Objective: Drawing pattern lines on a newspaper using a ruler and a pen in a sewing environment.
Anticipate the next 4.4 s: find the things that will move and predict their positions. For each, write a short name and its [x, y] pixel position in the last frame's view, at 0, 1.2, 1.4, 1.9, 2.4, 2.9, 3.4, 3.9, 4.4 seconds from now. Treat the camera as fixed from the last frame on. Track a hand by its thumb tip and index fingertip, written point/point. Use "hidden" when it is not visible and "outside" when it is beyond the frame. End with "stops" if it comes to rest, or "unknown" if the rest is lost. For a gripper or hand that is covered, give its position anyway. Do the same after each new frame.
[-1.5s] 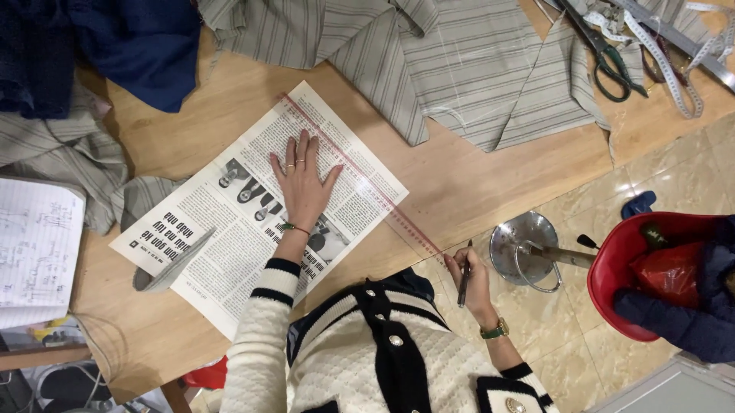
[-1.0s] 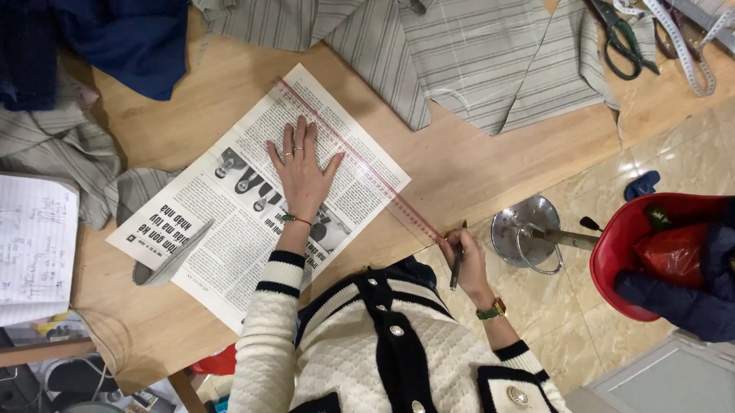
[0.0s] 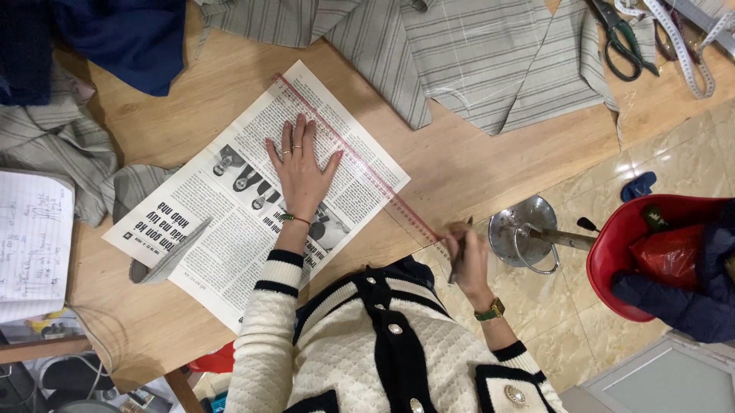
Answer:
clear ruler with red markings: [378, 189] [371, 189] [374, 191] [379, 195] [382, 199] [306, 240] [302, 244] [297, 235] [291, 234]
black pen: [459, 252] [333, 107] [320, 90] [447, 197] [439, 260] [377, 291] [373, 294] stops
left hand: [342, 151]/[313, 126] [355, 169]/[310, 126] [362, 167]/[312, 125] [354, 168]/[311, 125] [304, 189]/[285, 170] [263, 207]/[241, 185] [264, 208]/[240, 186] [263, 207]/[239, 186] [272, 213]/[238, 186]
right hand: [441, 228]/[450, 231] [304, 104]/[309, 105] [294, 92]/[301, 93] [432, 188]/[432, 194] [427, 254]/[440, 247] [366, 286]/[371, 280] [359, 289]/[365, 280] [356, 290]/[362, 282] [366, 287]/[363, 278]

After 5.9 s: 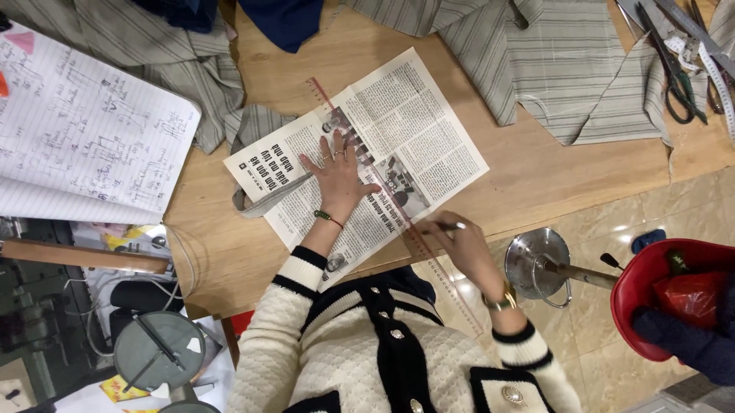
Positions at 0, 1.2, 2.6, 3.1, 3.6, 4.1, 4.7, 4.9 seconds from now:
clear ruler with red markings: [390, 206] [389, 172] [359, 223] [355, 230] [346, 226] stops
black pen: [446, 225] [442, 269] [423, 280] [415, 284] stops
newspaper sheet: [356, 165] [356, 165] [359, 129] stops
left hand: [381, 191]/[351, 146] [337, 181]/[313, 150] [302, 191]/[275, 165] stops
right hand: [422, 230]/[425, 232] [432, 260]/[446, 236] [402, 279]/[406, 252] [398, 281]/[401, 255] stops

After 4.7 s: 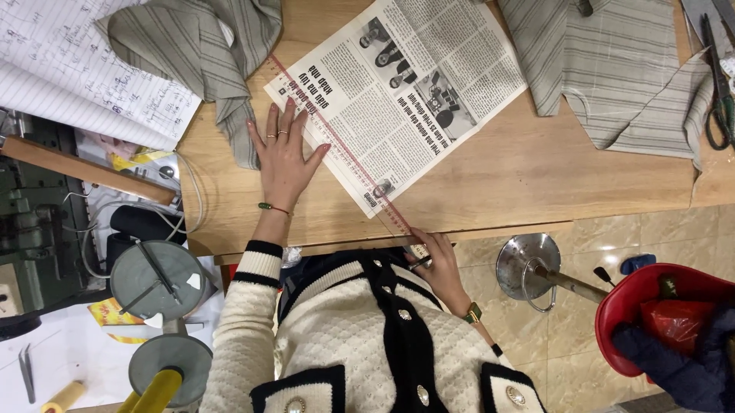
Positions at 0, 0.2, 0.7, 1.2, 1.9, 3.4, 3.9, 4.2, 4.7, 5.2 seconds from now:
clear ruler with red markings: [369, 189] [369, 189] [367, 188] [366, 187] [366, 186] [402, 175] [484, 160] [517, 158] [488, 192] [498, 188]
black pen: [427, 258] [427, 258] [435, 234] [411, 204] [368, 136] [466, 249] [514, 253] [545, 252] [532, 253] [526, 253]
newspaper sheet: [395, 91] [395, 91] [395, 91] [395, 91] [395, 91] [395, 91] [395, 91] [394, 83] [378, 122] [393, 112]
left hand: [332, 143]/[306, 113] [332, 143]/[306, 112] [342, 156]/[306, 110] [346, 166]/[305, 113] [348, 165]/[305, 113] [502, 228]/[500, 189] [590, 232]/[588, 230] [469, 138]/[467, 106] [444, 159]/[438, 145] [492, 134]/[483, 88]
right hand: [404, 256]/[411, 229] [404, 255]/[412, 229] [441, 234]/[441, 219] [398, 199]/[397, 197] [346, 141]/[351, 148] [452, 236]/[454, 236] [506, 243]/[504, 245] [538, 238]/[531, 242] [523, 242]/[518, 244] [517, 246]/[514, 241]

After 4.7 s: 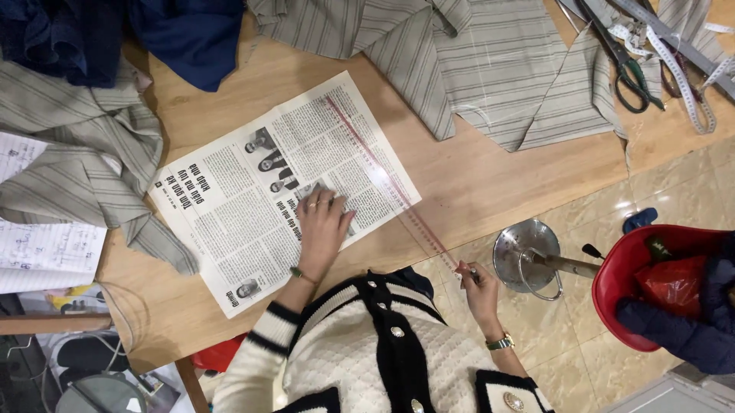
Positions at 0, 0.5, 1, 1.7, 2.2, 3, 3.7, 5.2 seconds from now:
clear ruler with red markings: [416, 225] [418, 223] [426, 235] stops
black pen: [473, 275] [470, 275] [461, 262] [455, 260] [449, 258] [450, 256] [450, 253] [386, 107]
left hand: [355, 212]/[346, 200] [390, 177]/[367, 140] [399, 184]/[383, 156] [390, 174]/[377, 149] [390, 174]/[377, 149] [388, 172]/[376, 151] [388, 173]/[376, 153] [390, 188]/[374, 149]
right hand: [463, 266]/[458, 270] [459, 271]/[456, 266] [453, 259]/[449, 252] [443, 256]/[448, 254] [425, 263]/[444, 245] [423, 261]/[442, 239] [425, 256]/[441, 235] [365, 110]/[367, 104]

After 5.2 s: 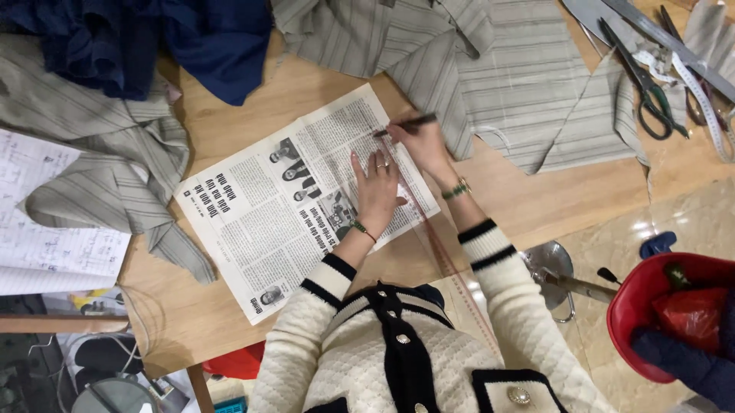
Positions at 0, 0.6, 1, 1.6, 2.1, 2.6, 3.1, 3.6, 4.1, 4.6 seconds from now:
clear ruler with red markings: [438, 252] [438, 247] [455, 264] [482, 293] [484, 297] [484, 298] [485, 296] [462, 256] [457, 253] [475, 272]
black pen: [407, 124] [389, 109] [432, 208] [457, 263] [456, 262] [456, 262] [474, 255] [452, 170] [440, 163] [460, 225]
left hand: [406, 203]/[392, 165] [407, 203]/[392, 167] [426, 215]/[411, 183] [431, 234]/[431, 208] [431, 230]/[426, 208] [431, 231]/[426, 207] [431, 231]/[425, 209] [431, 235]/[423, 209] [433, 236]/[423, 208] [430, 230]/[424, 209]
right hand: [385, 126]/[388, 121] [373, 116]/[377, 122] [444, 206]/[442, 191] [451, 260]/[460, 235] [453, 263]/[462, 240] [453, 262]/[462, 239] [469, 253]/[473, 228] [424, 173]/[428, 172] [417, 171]/[425, 169] [445, 217]/[442, 211]

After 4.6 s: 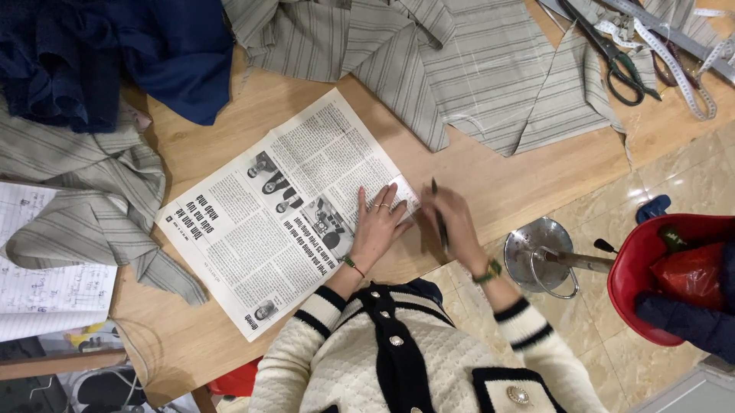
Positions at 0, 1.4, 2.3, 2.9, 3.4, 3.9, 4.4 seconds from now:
clear ruler with red markings: [462, 259] [446, 248] [446, 247] [445, 245] stops
black pen: [440, 215] [435, 245] [435, 245] [435, 244] [438, 205] [418, 190] [397, 166]
left hand: [412, 223]/[404, 204] [370, 191]/[354, 167] [379, 189]/[353, 166] stops
right hand: [425, 209]/[421, 204] [416, 235]/[420, 228] [417, 235]/[419, 229] [417, 233]/[417, 227] [417, 200]/[416, 199] [393, 188]/[395, 185] [385, 175]/[397, 188]

